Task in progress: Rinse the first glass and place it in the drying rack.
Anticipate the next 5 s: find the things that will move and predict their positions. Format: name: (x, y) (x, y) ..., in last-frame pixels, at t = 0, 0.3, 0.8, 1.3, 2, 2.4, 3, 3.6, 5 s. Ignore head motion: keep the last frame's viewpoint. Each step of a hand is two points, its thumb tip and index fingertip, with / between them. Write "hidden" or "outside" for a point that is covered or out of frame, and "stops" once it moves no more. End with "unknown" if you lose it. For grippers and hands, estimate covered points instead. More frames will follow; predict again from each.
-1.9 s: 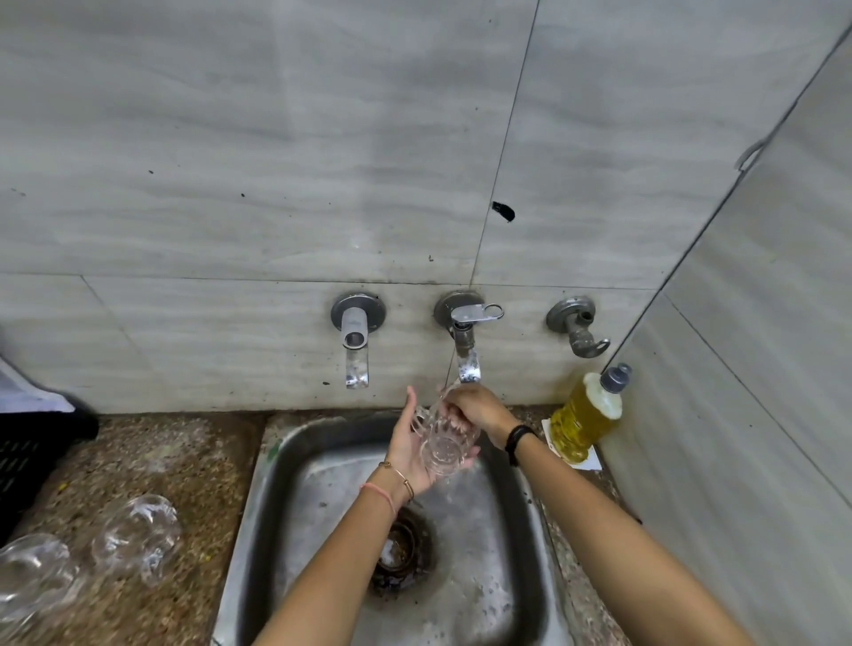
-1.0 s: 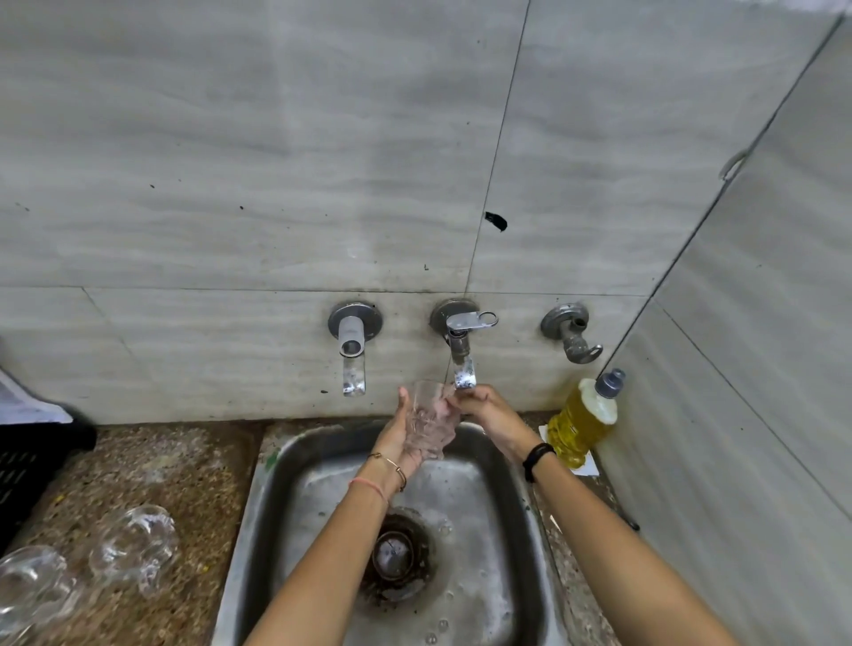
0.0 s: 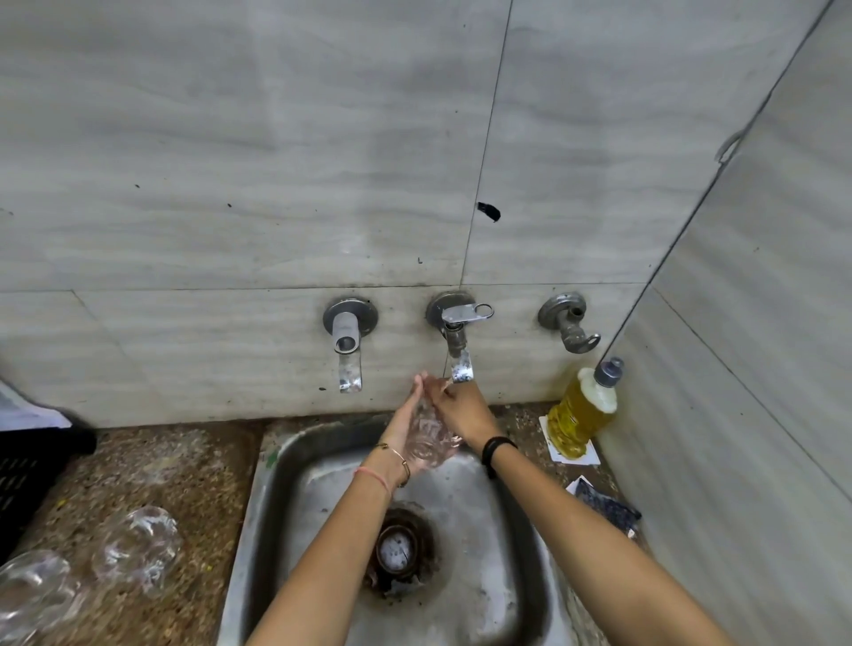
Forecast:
clear glass cup with handle: (429, 433) (426, 417) (427, 421) (429, 410) (426, 430) (409, 416) (426, 393) (419, 397) (429, 408)
left hand: (421, 375)/(456, 395) (405, 376)/(449, 403) (418, 393)/(449, 410) (407, 379)/(447, 411) (410, 424)/(445, 437) (402, 413)/(438, 425) (412, 381)/(435, 395) (401, 377)/(426, 388) (413, 389)/(426, 389)
right hand: (418, 371)/(432, 411) (426, 376)/(427, 404) (442, 380)/(426, 397) (454, 386)/(438, 405) (441, 394)/(422, 420) (423, 377)/(401, 416) (431, 418)/(410, 392) (436, 423)/(403, 403) (425, 440)/(410, 411)

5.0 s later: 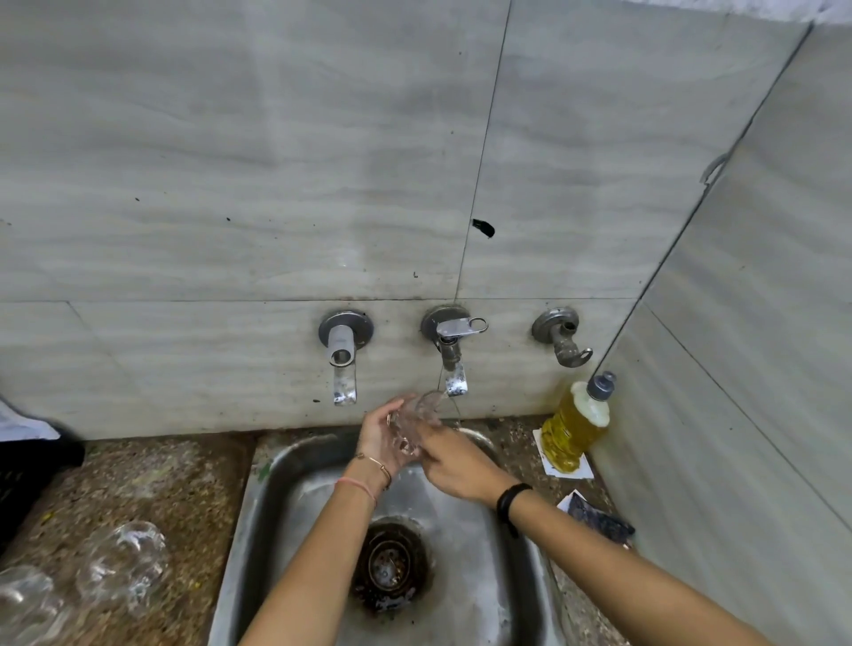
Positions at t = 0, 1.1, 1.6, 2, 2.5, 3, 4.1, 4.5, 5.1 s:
clear glass cup with handle: (423, 421) (418, 430) (428, 446) (406, 451) (425, 437) (416, 438) (414, 434) (429, 425) (441, 420)
left hand: (407, 401)/(421, 401) (413, 409)/(439, 418) (416, 405)/(461, 433) (407, 433)/(445, 439) (405, 420)/(447, 430) (382, 405)/(435, 417) (407, 416)/(432, 419) (421, 418)/(443, 424) (432, 413)/(450, 413)
right hand: (419, 453)/(404, 423) (443, 445)/(416, 439) (409, 414)/(415, 419) (418, 398)/(409, 426) (437, 399)/(420, 419) (430, 410)/(422, 430) (407, 383)/(410, 419) (445, 447)/(417, 430) (493, 317)/(481, 310)

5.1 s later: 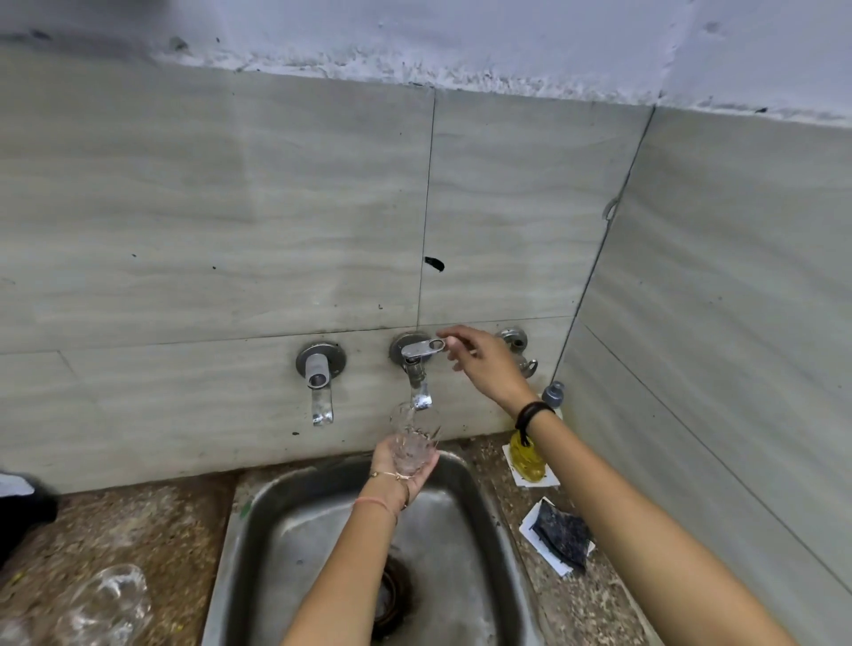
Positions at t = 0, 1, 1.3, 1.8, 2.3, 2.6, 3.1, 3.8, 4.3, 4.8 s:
clear glass cup with handle: (413, 438) (388, 486) (388, 511) (387, 520) (392, 513) (395, 524) (392, 541) (145, 602) outside outside
chrome tap lever handle: (423, 348) (410, 359) stops
left hand: (403, 432)/(421, 431) (399, 443)/(382, 456) (405, 486)/(364, 472) (395, 491)/(359, 461) (412, 530)/(370, 471) (411, 539)/(366, 476) (405, 559)/(367, 489) (214, 594)/(192, 488) outside outside
right hand: (448, 337)/(438, 333) (414, 508)/(399, 502) (395, 516)/(378, 511) (387, 550)/(374, 473) (399, 542)/(394, 481) (412, 526)/(396, 484) (413, 518)/(414, 505) (253, 530)/(266, 515) outside outside

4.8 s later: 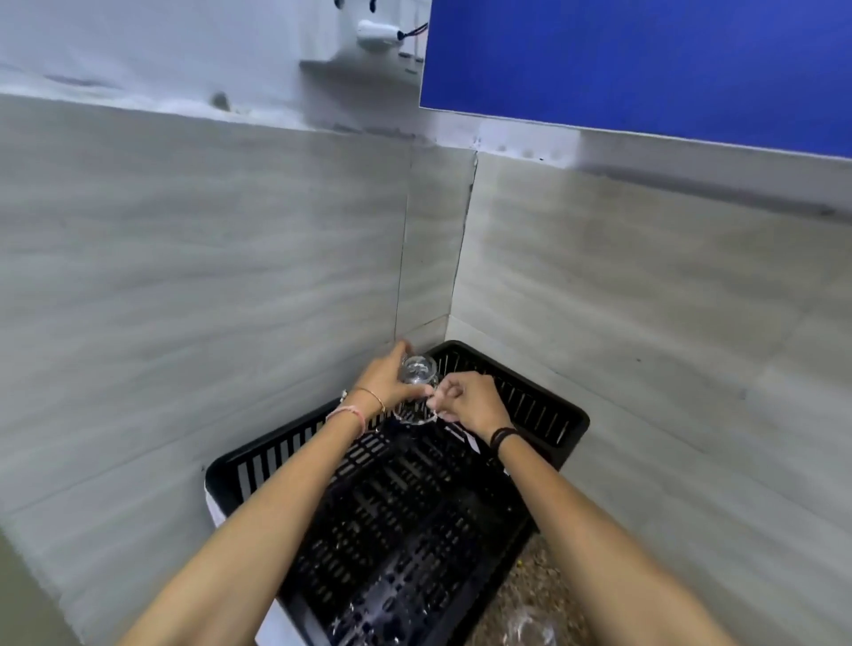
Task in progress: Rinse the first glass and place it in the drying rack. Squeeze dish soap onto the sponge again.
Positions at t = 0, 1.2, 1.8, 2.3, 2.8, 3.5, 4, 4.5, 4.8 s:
clear glass cup with handle: (417, 388) (424, 426) (459, 456) hidden hidden hidden hidden hidden hidden
left hand: (435, 396)/(414, 357) (438, 391)/(435, 383) (790, 563)/(804, 589) outside outside outside outside outside outside
right hand: (428, 402)/(440, 405) (470, 414)/(462, 408) outside/(838, 604) outside outside outside outside outside outside

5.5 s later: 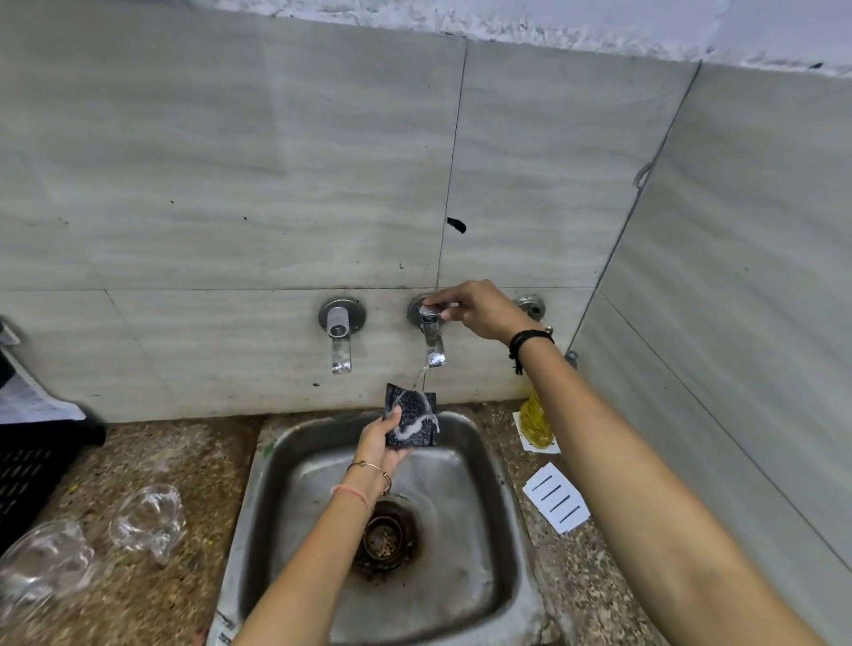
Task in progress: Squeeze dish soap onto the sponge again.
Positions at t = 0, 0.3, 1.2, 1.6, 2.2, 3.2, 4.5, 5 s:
black scrub sponge: (411, 417) (399, 414) (423, 411) (403, 398) (412, 406) (431, 408) (448, 431) (425, 438)
yellow dish soap bottle: (541, 413) (541, 413) (541, 413) (541, 413) (541, 413) (541, 413) (564, 405) (529, 417)
left hand: (405, 415)/(412, 412) (392, 415)/(395, 411) (402, 402)/(418, 406) (384, 391)/(397, 388) (389, 402)/(400, 401) (422, 404)/(430, 403) (444, 421)/(448, 426) (415, 434)/(426, 435)
right hand: (448, 314)/(429, 302) (448, 313)/(429, 301) (446, 314)/(429, 300) (450, 309)/(448, 294) (450, 313)/(449, 316) (447, 326)/(440, 330) (547, 401)/(572, 397) (511, 444)/(496, 397)

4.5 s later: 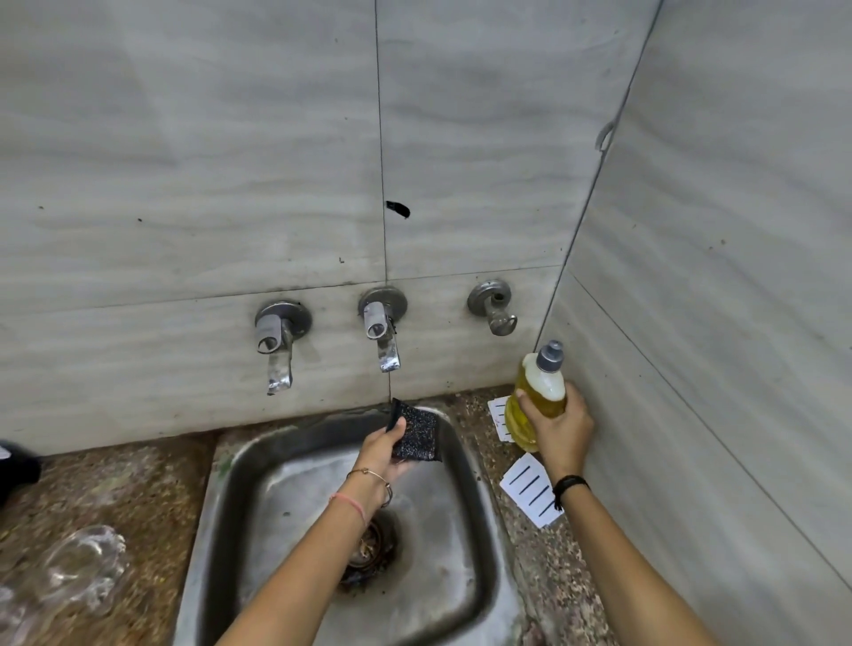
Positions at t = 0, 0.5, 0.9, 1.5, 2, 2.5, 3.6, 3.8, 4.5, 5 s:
black scrub sponge: (415, 433) (386, 451) (383, 464) (392, 460) (393, 445) (421, 447) (423, 453) (424, 470) (365, 510) (283, 535)
yellow dish soap bottle: (535, 397) (491, 430) (456, 416) (470, 408) (496, 454) (530, 404) (521, 392) stops
left hand: (408, 425)/(414, 428) (373, 447)/(387, 445) (367, 456)/(382, 454) (376, 451)/(392, 447) (379, 443)/(390, 443) (411, 445)/(420, 441) (415, 455)/(415, 447) (408, 472)/(407, 463) (330, 556)/(334, 538) (118, 606)/(88, 618)
right hand: (517, 394)/(544, 387) (477, 449)/(457, 400) (459, 401)/(431, 402) (470, 403)/(446, 402) (485, 466)/(486, 425) (514, 403)/(543, 394) (469, 435)/(464, 453) (421, 471)/(420, 461) (360, 510)/(363, 501) (280, 534)/(285, 521)

